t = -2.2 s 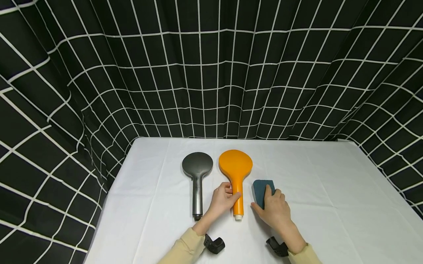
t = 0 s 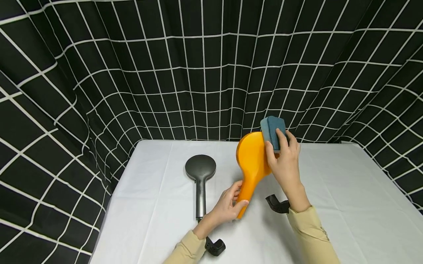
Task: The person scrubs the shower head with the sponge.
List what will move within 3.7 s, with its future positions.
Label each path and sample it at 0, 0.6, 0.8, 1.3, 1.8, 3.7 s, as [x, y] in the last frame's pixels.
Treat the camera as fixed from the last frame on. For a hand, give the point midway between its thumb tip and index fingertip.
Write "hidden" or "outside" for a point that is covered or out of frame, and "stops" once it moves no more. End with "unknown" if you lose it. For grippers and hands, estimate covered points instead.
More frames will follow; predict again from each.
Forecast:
orange shower head: [253, 166] [251, 163] [251, 163] [248, 162] [254, 152] [252, 149]
blue sponge: [273, 133] [270, 132] [276, 134] [264, 136] [233, 160] [230, 161]
right hand: [272, 138] [269, 140] [272, 142] [264, 146] [243, 167] [241, 165]

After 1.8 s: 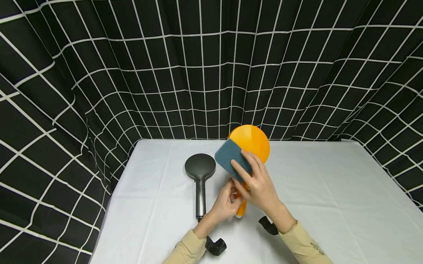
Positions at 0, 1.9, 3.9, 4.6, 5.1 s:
orange shower head: [253, 150] [251, 148] [245, 145] [240, 161] [240, 164]
blue sponge: [233, 159] [230, 160] [233, 158] [268, 141] [258, 151]
right hand: [242, 166] [240, 164] [242, 165] [269, 151] [262, 159]

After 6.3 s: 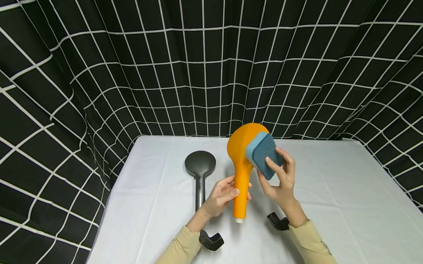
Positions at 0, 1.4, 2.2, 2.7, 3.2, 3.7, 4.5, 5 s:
orange shower head: [242, 161] [249, 155] [259, 161] [253, 156] [258, 157] [264, 161] [257, 160] [252, 165]
blue sponge: hidden [286, 146] [291, 135] [289, 145] [292, 140] [296, 139] [283, 134] [268, 145]
left hand: [249, 186] [243, 178] [243, 181] [241, 178] [243, 180] [244, 182] [239, 179] [239, 178]

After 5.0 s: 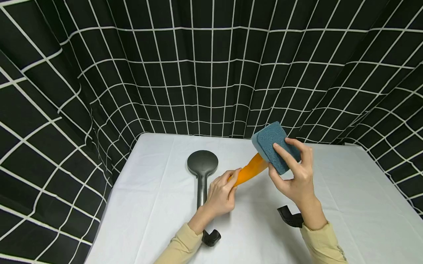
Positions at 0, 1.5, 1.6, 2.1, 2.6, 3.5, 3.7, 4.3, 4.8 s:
orange shower head: [256, 166] [247, 172] [250, 169] [248, 166] [251, 154] [249, 166] [253, 165] [250, 169] [249, 168]
blue sponge: [274, 147] [260, 153] [267, 146] [261, 146] [290, 148] [267, 144] [277, 140] [265, 147] [266, 146]
right hand: [282, 151] [261, 164] [264, 159] [264, 156] [298, 153] [270, 154] [276, 151] [268, 156] [268, 156]

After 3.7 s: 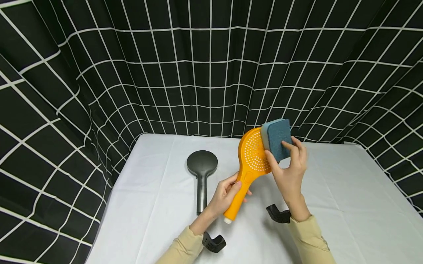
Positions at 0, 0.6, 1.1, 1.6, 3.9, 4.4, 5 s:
orange shower head: [252, 164] [249, 168] [249, 167] [250, 165] hidden [249, 144] [246, 146]
blue sponge: [276, 139] [264, 146] [265, 146] [274, 147] [229, 179] [242, 167] [242, 172]
right hand: [275, 150] [267, 156] [267, 156] [275, 157] [236, 191] [246, 181] [245, 186]

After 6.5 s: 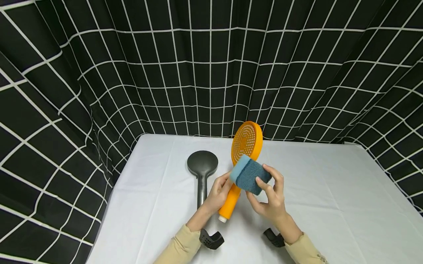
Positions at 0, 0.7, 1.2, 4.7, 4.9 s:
orange shower head: [243, 150] [239, 145] [233, 159] [236, 157] [238, 141]
blue sponge: [250, 175] [251, 166] [228, 213] [227, 210] [245, 166]
right hand: [255, 187] [253, 181] [240, 215] [239, 208] [250, 182]

